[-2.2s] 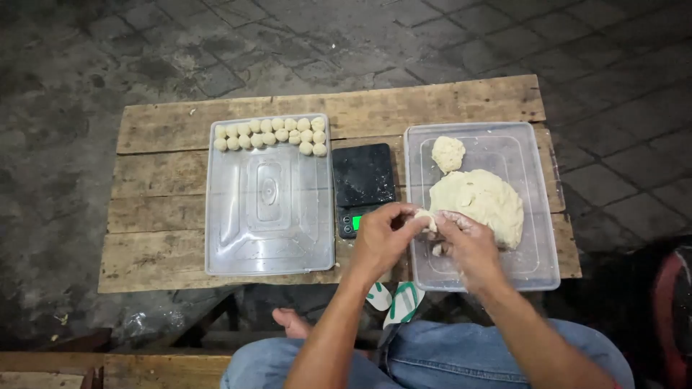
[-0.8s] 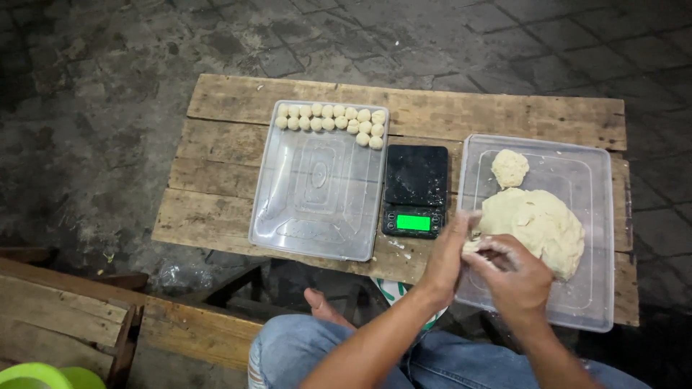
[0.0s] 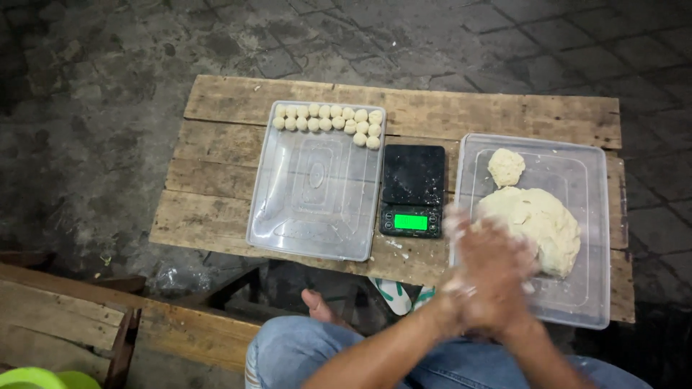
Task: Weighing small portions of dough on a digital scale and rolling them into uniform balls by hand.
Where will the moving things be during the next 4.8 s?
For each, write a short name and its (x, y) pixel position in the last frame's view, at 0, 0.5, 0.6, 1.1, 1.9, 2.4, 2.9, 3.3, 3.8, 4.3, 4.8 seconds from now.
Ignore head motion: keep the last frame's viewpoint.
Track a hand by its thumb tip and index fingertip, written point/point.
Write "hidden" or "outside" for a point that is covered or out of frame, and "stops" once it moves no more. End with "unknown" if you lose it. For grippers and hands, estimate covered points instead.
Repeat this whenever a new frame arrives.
small dough ball: hidden hidden hidden hidden (448, 225) (350, 146) (350, 137) stops
left hand: (453, 219)/(496, 216) (453, 211)/(508, 216) (465, 230)/(489, 236) (483, 219)/(514, 215) (458, 233)/(459, 216) (354, 154)/(355, 139) (345, 142)/(335, 127) (358, 145)/(346, 121) (509, 299)/(518, 279) (511, 300)/(513, 290) (555, 280)/(581, 244)
right hand: (450, 299)/(462, 238) (454, 296)/(466, 236) (440, 300)/(437, 240) (479, 256)/(481, 205) (567, 243)/(587, 211) (597, 234)/(597, 225) (607, 233)/(601, 224) (591, 237)/(598, 234) (554, 272)/(590, 256) (553, 261)/(575, 253) (570, 260)/(586, 252)

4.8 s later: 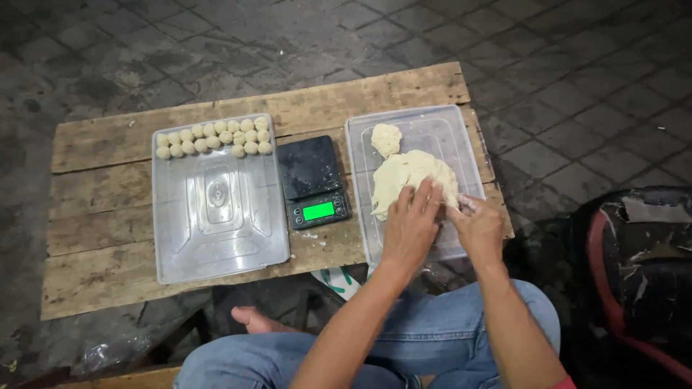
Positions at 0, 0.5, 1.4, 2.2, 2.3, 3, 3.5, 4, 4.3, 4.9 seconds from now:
small dough ball: hidden (454, 206) (446, 198) (417, 197) (414, 199) (309, 169) stops
left hand: (435, 224)/(439, 188) (438, 205)/(446, 190) (449, 214)/(444, 190) (418, 191)/(412, 185) (417, 191)/(410, 186) (308, 165)/(301, 162) (306, 163)/(298, 160) (401, 264)/(397, 251) stops
right hand: (447, 205)/(458, 194) (454, 205)/(464, 193) (448, 197)/(452, 191) (437, 195)/(451, 182) (441, 195)/(453, 179) (449, 184)/(455, 180) (453, 191)/(458, 185) (458, 206)/(465, 198) (450, 211)/(457, 203) (446, 219)/(456, 205)

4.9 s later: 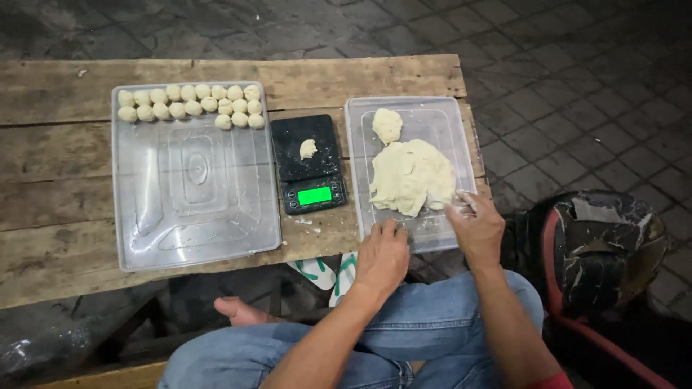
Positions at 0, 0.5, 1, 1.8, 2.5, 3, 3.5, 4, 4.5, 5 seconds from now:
left hand: (404, 247)/(401, 238) (396, 247)/(398, 237) (393, 251)/(398, 237) (411, 209)/(410, 203) (396, 198)/(394, 193) (416, 239)/(406, 234) (407, 261)/(408, 262) (399, 239)/(402, 246) (392, 234)/(388, 234) (387, 233)/(388, 232)
right hand: (447, 208)/(459, 195) (449, 207)/(455, 196) (472, 190)/(473, 188) (421, 202)/(428, 194) (404, 201)/(411, 188) (335, 158)/(344, 147) (313, 153)/(309, 142) (366, 145)/(373, 133) (416, 176)/(425, 173) (318, 142)/(323, 133)

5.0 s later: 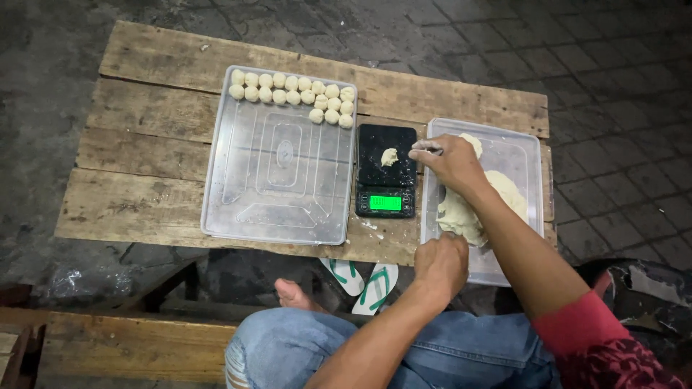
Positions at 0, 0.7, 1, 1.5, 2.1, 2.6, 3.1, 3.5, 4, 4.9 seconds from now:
right hand: (410, 155)/(414, 147) (497, 179)/(508, 176) (482, 206)/(488, 191) (476, 201)/(488, 187) (513, 175)/(521, 171) (401, 155)/(408, 146) (399, 163)/(400, 157) (431, 156)/(435, 150) (501, 196)/(509, 191) (395, 163)/(393, 148)

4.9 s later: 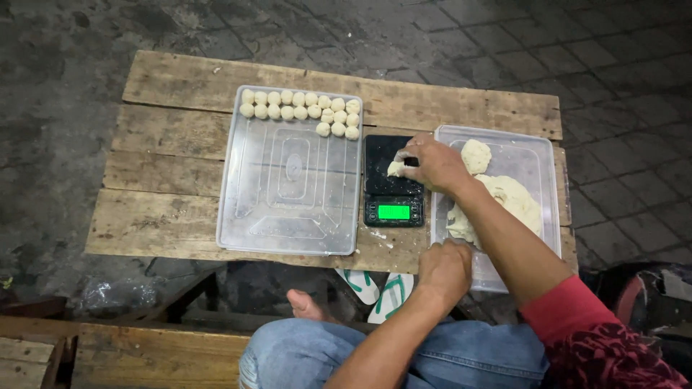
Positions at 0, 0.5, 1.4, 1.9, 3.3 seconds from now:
small dough ball: (396, 169) (415, 177) (466, 222) (467, 214) (476, 216)
left hand: (459, 259)/(458, 260) (432, 225)/(422, 224) (465, 215)/(461, 208) (474, 206)/(465, 198) (471, 216)/(462, 210)
right hand: (401, 173)/(399, 157) (419, 180)/(422, 165) (479, 229)/(487, 219) (495, 218)/(503, 208) (476, 219)/(491, 205)

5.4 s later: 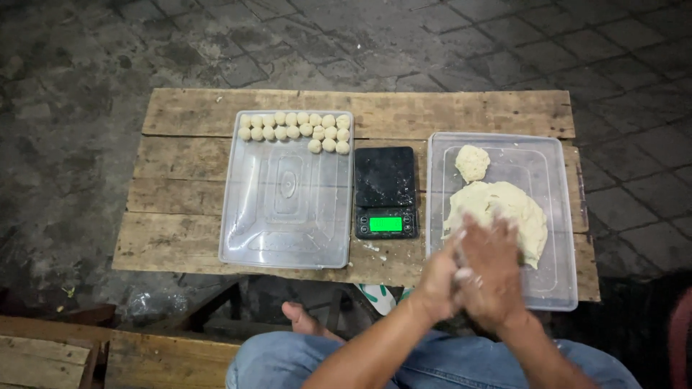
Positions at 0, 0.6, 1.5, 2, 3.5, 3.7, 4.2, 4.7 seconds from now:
small dough ball: hidden hidden (387, 197) (301, 146) (312, 149) stops
left hand: (461, 230)/(493, 229) (472, 253)/(481, 252) (407, 204)/(398, 185) (303, 151)/(298, 133) (497, 309)/(493, 294) (505, 300)/(506, 284) (526, 260)/(544, 242) (520, 258)/(542, 241)
right hand: (460, 276)/(457, 226) (459, 268)/(459, 216) (536, 222)/(549, 191) (549, 212)/(550, 190) (530, 258)/(542, 250) (538, 259)/(548, 250) (541, 265)/(552, 254) (548, 269)/(553, 257)

